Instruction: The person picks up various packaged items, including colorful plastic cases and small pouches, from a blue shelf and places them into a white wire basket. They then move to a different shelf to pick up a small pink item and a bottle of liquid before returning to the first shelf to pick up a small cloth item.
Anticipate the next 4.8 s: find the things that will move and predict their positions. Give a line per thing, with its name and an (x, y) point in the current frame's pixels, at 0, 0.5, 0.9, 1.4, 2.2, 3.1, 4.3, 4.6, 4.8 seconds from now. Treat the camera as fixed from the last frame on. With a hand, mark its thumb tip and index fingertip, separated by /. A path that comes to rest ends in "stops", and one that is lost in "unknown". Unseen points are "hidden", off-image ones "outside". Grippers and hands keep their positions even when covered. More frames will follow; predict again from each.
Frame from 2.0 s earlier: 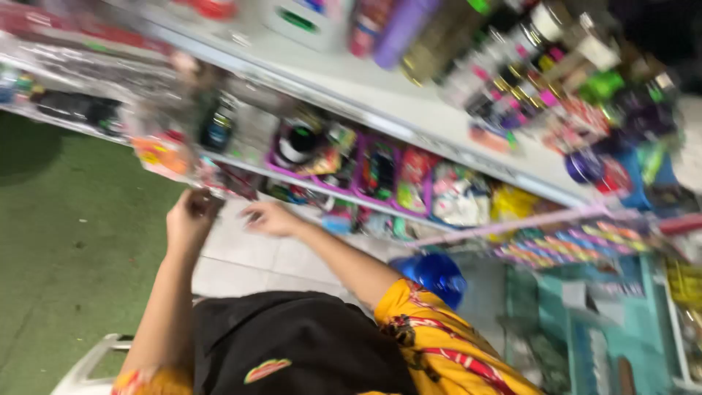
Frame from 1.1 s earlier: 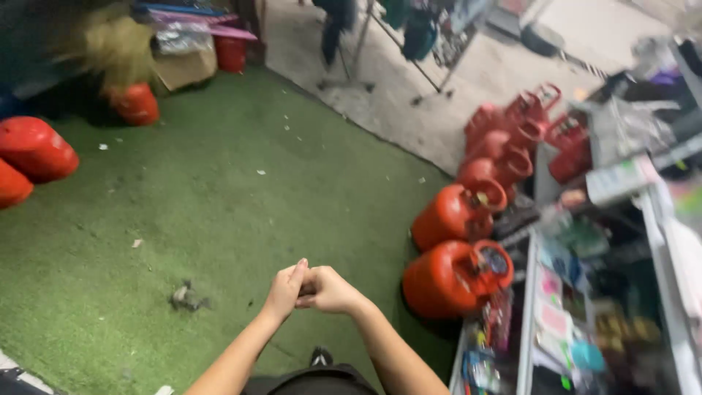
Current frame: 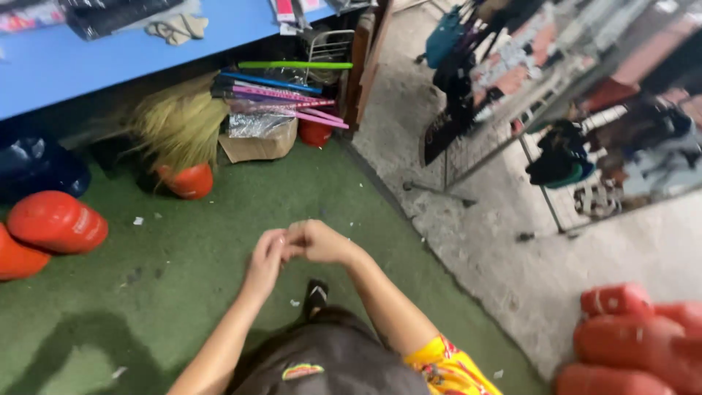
pink headband packet: (285, 9) (285, 9) (285, 9) (266, 11) outside outside outside outside outside
left hand: (280, 240)/(286, 236) (245, 141)/(241, 136) (261, 43)/(253, 38) (278, 36)/(259, 31) outside outside outside outside outside
right hand: (284, 258)/(282, 256) (293, 63)/(293, 57) (298, 29)/(301, 26) (275, 40)/(281, 42) outside outside outside outside (259, 6)/outside

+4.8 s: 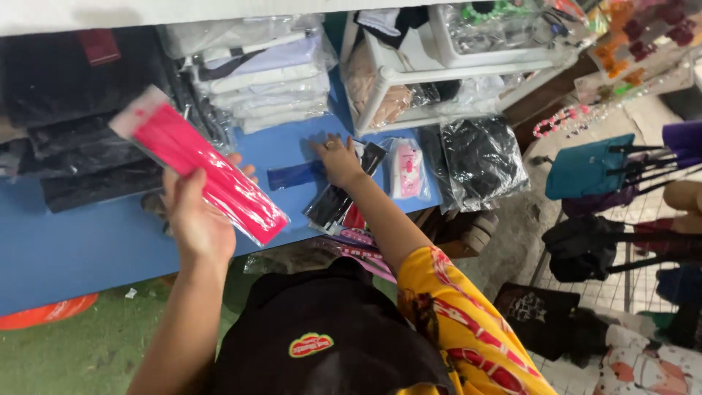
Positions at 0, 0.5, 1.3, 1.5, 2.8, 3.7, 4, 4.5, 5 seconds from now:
pink headband packet: (201, 167) (251, 195) (260, 180) (250, 172) hidden (255, 199) (240, 194) (217, 196) (203, 197)
blue headband packet: (301, 174) (294, 154) (318, 203) (310, 210) (282, 201) (277, 198) (262, 203) (238, 204) (219, 202)
bunch of black headband packets: (338, 195) (338, 195) (338, 195) (338, 195) (338, 195) (319, 165) (334, 185) (307, 156) (270, 193)
left hand: (198, 170)/(191, 146) (265, 186)/(258, 171) (300, 183)/(289, 168) (287, 171)/(273, 159) (282, 185)/(289, 174) (282, 197)/(282, 180) (267, 199)/(266, 187) (259, 199)/(254, 192) (240, 197)/(232, 190)
right hand: (325, 169)/(309, 137) (311, 175)/(311, 162) (325, 206)/(313, 206) (311, 209)/(303, 196) (354, 190)/(329, 163) (319, 165)/(324, 158) (341, 207)/(329, 172) (330, 156)/(320, 142) (279, 168)/(281, 167)

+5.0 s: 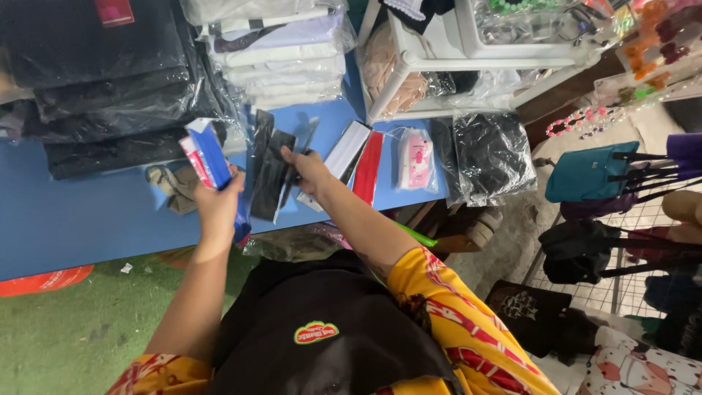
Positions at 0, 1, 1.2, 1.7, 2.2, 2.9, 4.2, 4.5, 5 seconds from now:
pink headband packet: (202, 171) (216, 177) (235, 167) (265, 182) (280, 183) (289, 192) hidden hidden hidden
blue headband packet: (219, 176) (238, 183) (260, 179) (283, 177) (295, 188) (302, 171) (298, 244) (224, 180) hidden
white headband packet: (342, 156) (308, 157) (323, 165) (325, 217) (332, 209) (379, 221) (306, 209) (278, 216) (336, 234)
bunch of black headband packets: (272, 170) (317, 150) stops
black headband packet: (353, 165) (353, 165) (353, 165) (353, 165) (353, 165) (353, 165) (353, 165) (351, 165) (331, 220)
left hand: (239, 174)/(232, 166) (254, 182)/(249, 168) (264, 176)/(266, 163) (290, 180)/(289, 165) (308, 197)/(302, 171) (290, 154)/(281, 140) (269, 172)/(274, 163) (251, 173)/(255, 167) (280, 172)/(274, 160)
right hand: (281, 148)/(282, 148) (333, 150)/(326, 149) (316, 152)/(317, 143) (305, 189)/(308, 140) (310, 166)/(311, 141) (310, 176)/(312, 151) (306, 178)/(291, 151) (332, 167)/(320, 161) (283, 186)/(284, 173)

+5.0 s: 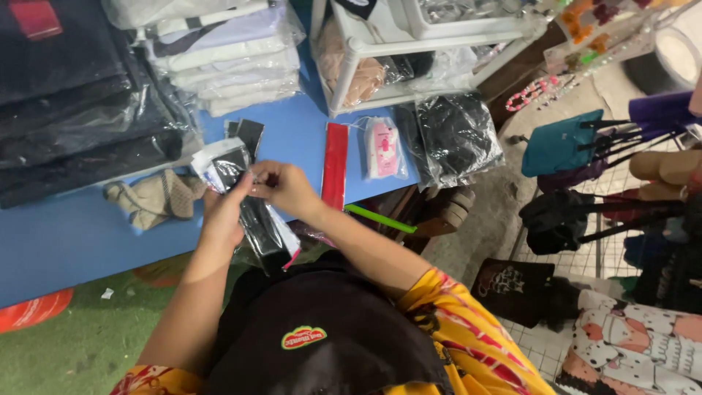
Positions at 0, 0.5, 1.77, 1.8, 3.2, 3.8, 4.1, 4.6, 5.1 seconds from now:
bunch of black headband packets: (247, 136) (247, 136) (247, 136) (247, 136) (235, 187) (249, 191) (274, 185) (285, 197) (305, 216)
black headband packet: (252, 211) (253, 216) (278, 214) (278, 213) (40, 238) (194, 188) (215, 187) (206, 183) (255, 193)
red headband packet: (335, 165) (335, 163) (316, 232) (314, 231) (122, 232) (222, 187) (243, 184) (234, 178) (273, 191)
left hand: (246, 176)/(239, 164) (256, 179)/(253, 169) (276, 152)/(293, 157) (277, 152)/(296, 157) (184, 230)/(167, 216) (267, 224)/(257, 185) (285, 232)/(285, 198) (284, 217)/(278, 193) (298, 243)/(300, 211)
right hand: (249, 190)/(249, 176) (326, 188)/(350, 156) (309, 159)/(311, 151) (305, 161)/(309, 154) (263, 194)/(242, 178) (266, 213)/(248, 208) (296, 171)/(299, 133) (301, 175)/(308, 162) (316, 189)/(320, 172)

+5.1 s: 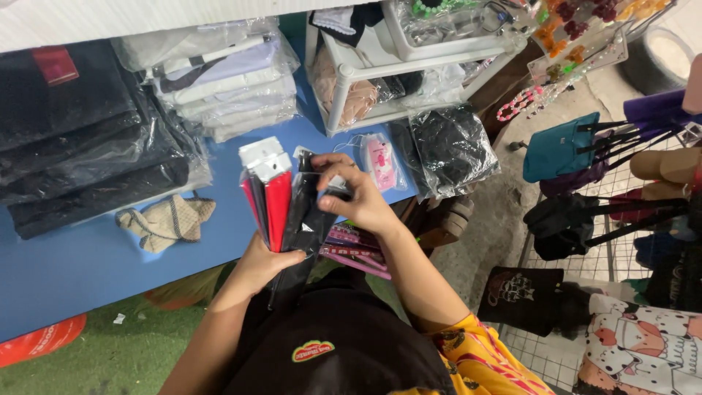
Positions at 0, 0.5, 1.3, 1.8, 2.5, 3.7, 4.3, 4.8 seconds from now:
blue headband packet: hidden hidden hidden hidden (475, 242) (662, 20) hidden hidden
bunch of black headband packets: (305, 225) (316, 234) (365, 217) (381, 265) (518, 275) (687, 38) outside outside
black headband packet: (260, 206) (277, 208) hidden hidden hidden hidden hidden hidden
red headband packet: (278, 205) (294, 209) (341, 207) (358, 263) (489, 252) (659, 36) outside hidden
left hand: (304, 256)/(304, 224) (308, 265)/(311, 231) (364, 265)/(376, 248) (386, 322)/(385, 306) (488, 308)/(481, 283) (633, 94)/(628, 75) outside outside
right hand: (319, 202)/(322, 186) (332, 220)/(323, 190) (355, 207)/(358, 146) (373, 259)/(377, 220) (515, 270)/(523, 245) (701, 38)/(688, 19) outside outside

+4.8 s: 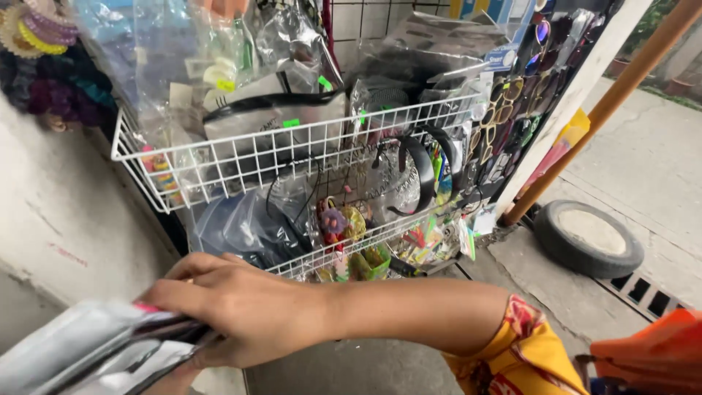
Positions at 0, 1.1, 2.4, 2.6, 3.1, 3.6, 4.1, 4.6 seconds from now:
bunch of black headband packets: (132, 349) (99, 329) (91, 360) (134, 300) (216, 255) (257, 238) (280, 230) (158, 263)
red headband packet: hidden (47, 310) outside (114, 322) (175, 275) (217, 242) (249, 217) (110, 264)
clear bags of dark items: (254, 228) (254, 228) (284, 217) (280, 214) (282, 217) (297, 212) (310, 206) (302, 210)
beige pouch with black zipper: (276, 132) (252, 134) (273, 128) stops
left hand: outside/(208, 365) (127, 308)/(108, 293) (143, 318)/(84, 336) (198, 289)/(166, 274) (230, 256)/(228, 246) (266, 231)/(266, 228) (288, 225)/(284, 222) (182, 267)/(170, 254)
right hand: (190, 380)/(150, 306) (292, 137)/(263, 120) (276, 248)/(260, 223) (272, 248)/(256, 223) (299, 261)/(292, 244) (319, 240)/(325, 236) (326, 241)/(318, 231) (256, 256)/(227, 247)

